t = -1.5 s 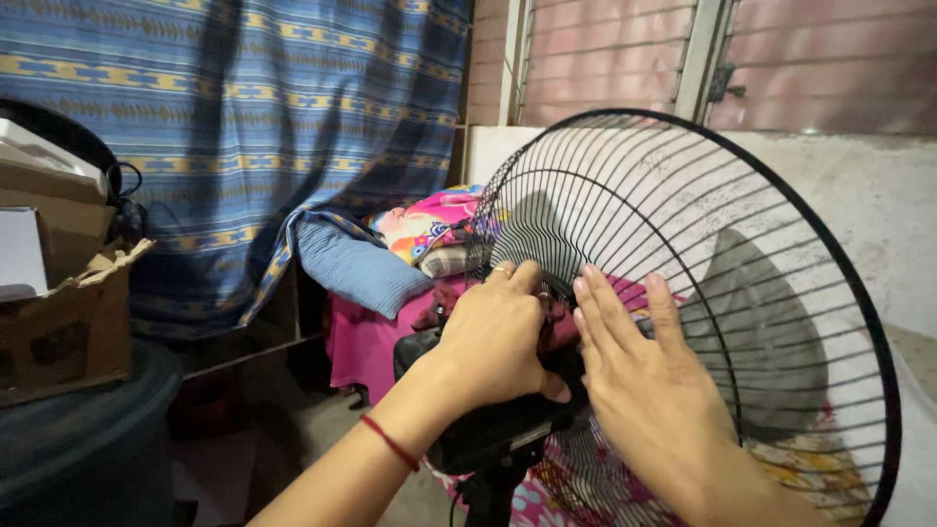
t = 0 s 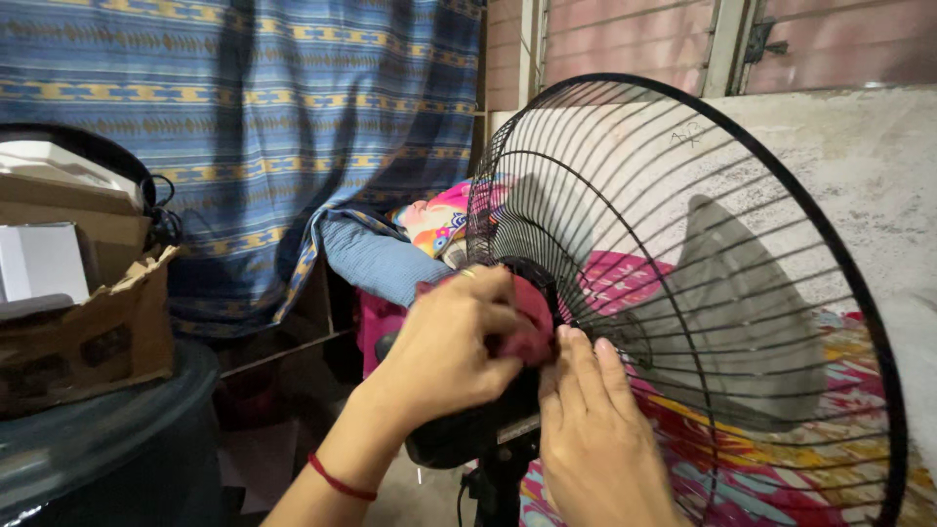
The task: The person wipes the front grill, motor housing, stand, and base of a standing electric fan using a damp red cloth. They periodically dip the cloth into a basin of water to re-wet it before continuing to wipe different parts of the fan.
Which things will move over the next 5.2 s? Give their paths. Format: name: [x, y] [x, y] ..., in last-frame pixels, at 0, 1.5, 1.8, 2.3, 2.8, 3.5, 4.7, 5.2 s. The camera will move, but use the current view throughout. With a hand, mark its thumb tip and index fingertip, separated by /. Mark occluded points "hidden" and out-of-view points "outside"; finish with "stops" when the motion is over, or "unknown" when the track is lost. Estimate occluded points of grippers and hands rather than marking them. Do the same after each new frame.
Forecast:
dark red cloth: [527, 322] [552, 304] [556, 306] [457, 214] [531, 258] [524, 222] [422, 309] [402, 336]
black standing electric fan: [534, 366] [539, 363] [537, 363] [528, 353] [531, 370] [546, 356] [511, 348] [516, 379]
left hand: [510, 358]/[527, 342] [538, 356]/[544, 276] [540, 339]/[556, 281] [458, 210]/[456, 211] [545, 313]/[523, 286] [540, 238]/[516, 255] [451, 350]/[437, 334] [475, 374]/[469, 360]
right hand: [549, 427]/[559, 356] [550, 438]/[557, 365] [551, 442]/[556, 361] [557, 445]/[549, 362] [563, 437]/[557, 356] [560, 448]/[559, 362] [467, 472]/[537, 330] [480, 452]/[520, 340]

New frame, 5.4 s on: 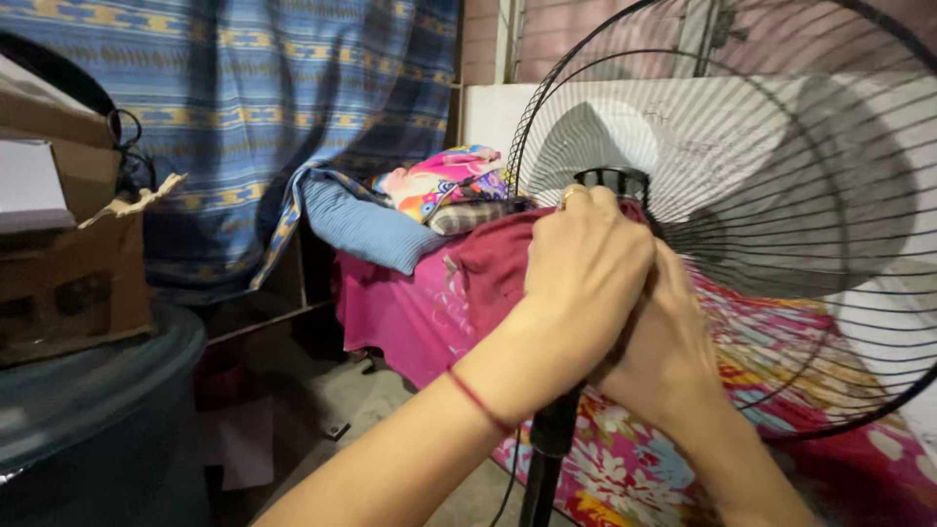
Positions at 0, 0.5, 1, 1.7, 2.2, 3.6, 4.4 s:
dark red cloth: [502, 261] [517, 233] [573, 253] [525, 214] [486, 203] [446, 209] [536, 238]
black standing electric fan: [622, 271] [600, 260] [607, 244] [590, 258] [591, 259] [583, 255] [582, 257]
left hand: [615, 249]/[604, 242] [590, 181]/[570, 175] [600, 266]/[553, 271] [560, 240]/[543, 225] [561, 215]/[552, 192] [455, 161]/[459, 153] [555, 250]/[539, 234]
right hand: [568, 338]/[598, 247] [546, 337]/[640, 196] [538, 334]/[653, 202] [562, 328]/[622, 215] [559, 326]/[613, 224] [554, 328]/[605, 229] [557, 325]/[597, 229]

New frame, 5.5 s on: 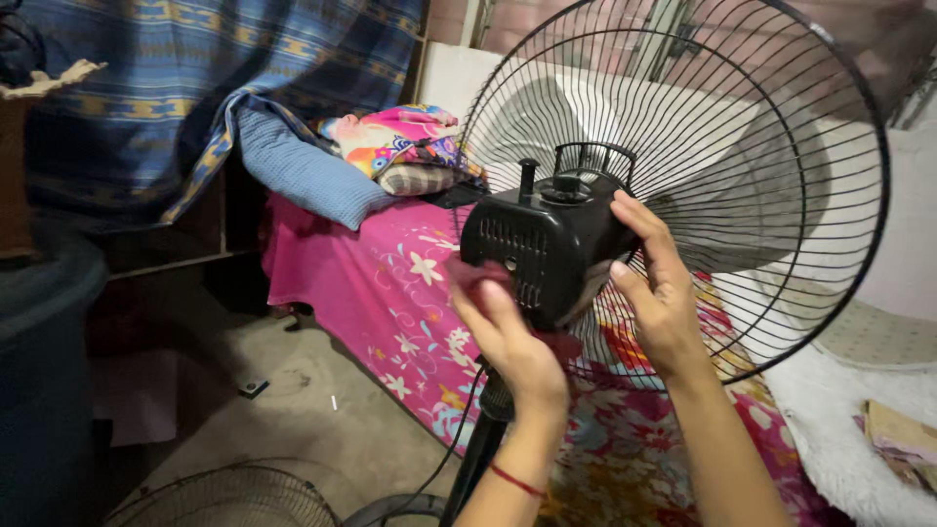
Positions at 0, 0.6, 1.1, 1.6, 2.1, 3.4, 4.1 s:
dark red cloth: [505, 296] [554, 285] [513, 297] [513, 312] [532, 341] [545, 337] [531, 367]
left hand: [474, 290]/[459, 263] [586, 305]/[535, 233] [530, 311]/[503, 251] [537, 316]/[520, 298] [570, 317]/[537, 299] [495, 325]/[508, 319] [527, 365]/[521, 319]
right hand: [614, 269]/[614, 209] [596, 265]/[626, 211] [553, 262]/[613, 207] [608, 257]/[589, 213] [624, 274]/[602, 229] [557, 337]/[624, 321] [561, 321]/[584, 309]

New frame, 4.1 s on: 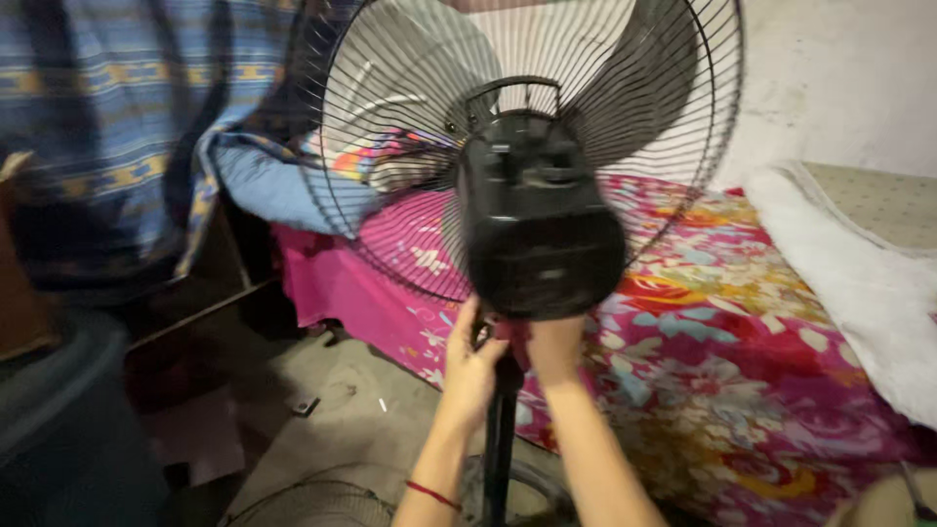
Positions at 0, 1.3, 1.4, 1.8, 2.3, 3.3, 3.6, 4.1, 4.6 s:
dark red cloth: [515, 340] [535, 322] [522, 340] [456, 277] [485, 256] [483, 267] [481, 259] [479, 261] [502, 279]
black standing electric fan: [527, 198] [530, 174] [525, 175] [525, 175] [534, 190] [527, 197] [529, 193] stops
left hand: [505, 341]/[491, 295] [545, 346]/[509, 303] [544, 355]/[517, 326] [433, 280]/[454, 257] [552, 270]/[499, 242] [549, 275]/[504, 258] [555, 271]/[511, 257] [552, 276]/[527, 270] [537, 290]/[517, 272]
right hand: [534, 286]/[559, 266] [547, 357]/[558, 306] [536, 358]/[539, 293] [585, 207]/[715, 71] [590, 222]/[653, 130] [582, 220]/[642, 139] [577, 212]/[641, 135] [579, 201]/[649, 131] [577, 295]/[634, 228]

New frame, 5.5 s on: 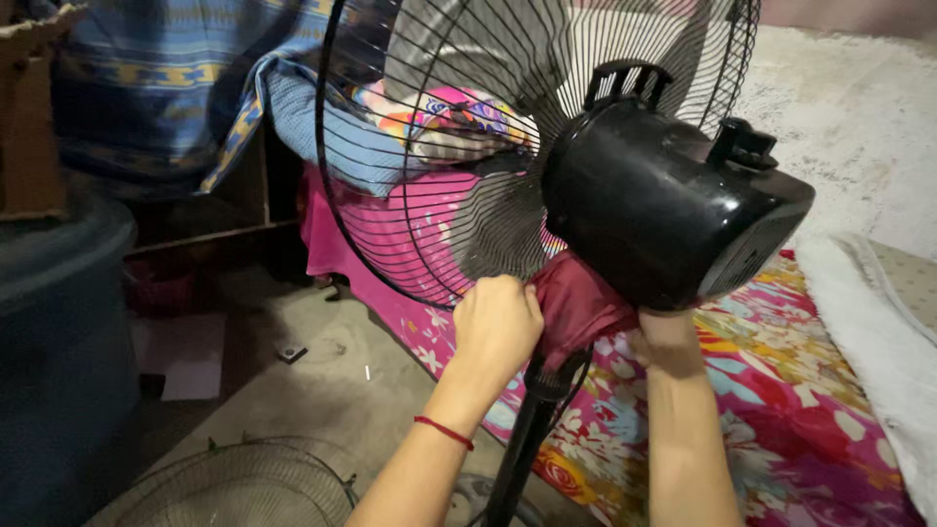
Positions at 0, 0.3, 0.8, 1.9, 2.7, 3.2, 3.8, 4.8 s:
dark red cloth: [578, 307] [598, 317] [593, 319] [597, 309] [576, 372] [590, 289] [580, 281] [580, 325]
black standing electric fan: [630, 187] [653, 195] [668, 188] [669, 182] [653, 180] [645, 189] [637, 189] [648, 197]
left hand: [532, 280]/[518, 297] [557, 251]/[541, 270] [563, 257]/[553, 264] [573, 251]/[555, 265] [539, 284]/[532, 291] [600, 298]/[564, 240] [594, 290]/[570, 252] [545, 279]/[547, 258]
right hand: [644, 271]/[640, 253] [639, 282]/[636, 261] [647, 313]/[662, 306] [637, 336]/[635, 311] [639, 403]/[637, 351] [617, 304]/[624, 287] [606, 297]/[618, 277] [596, 344]/[633, 315]

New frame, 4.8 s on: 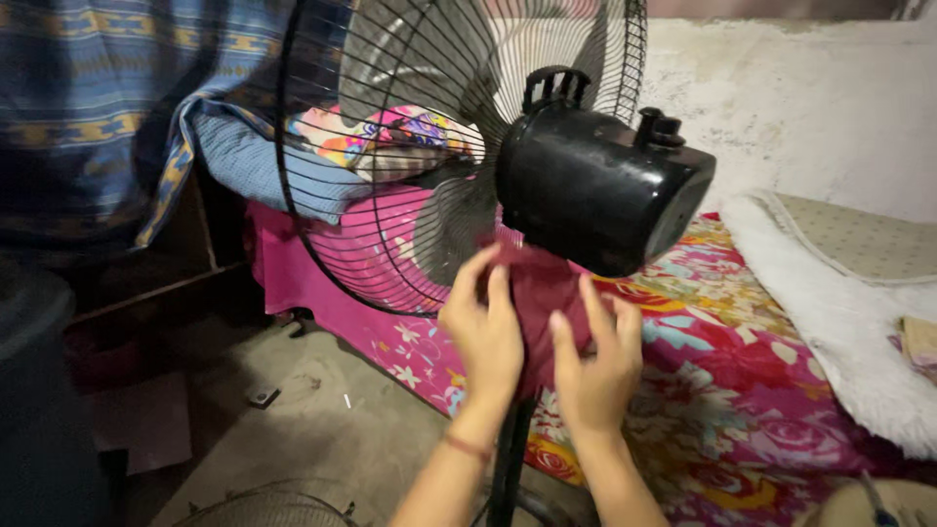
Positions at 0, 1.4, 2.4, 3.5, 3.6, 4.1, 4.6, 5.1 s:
dark red cloth: [539, 305] [495, 380] [552, 341] [603, 347] [596, 336] [543, 322] [554, 378] [548, 364]
black standing electric fan: [571, 179] [571, 179] [577, 173] [563, 171] [560, 168] [564, 167] [592, 177] [570, 167]
left hand: [500, 268]/[498, 249] [477, 358]/[474, 342] [538, 288]/[498, 275] [552, 328]/[531, 317] [536, 305]/[523, 297] [510, 293]/[505, 288] stops
right hand: [556, 319]/[583, 287] [616, 334]/[590, 319] [585, 352]/[579, 336] [605, 333]/[625, 300] [599, 338]/[612, 291] [558, 352]/[536, 298] [547, 341]/[575, 329] [560, 335]/[540, 285]

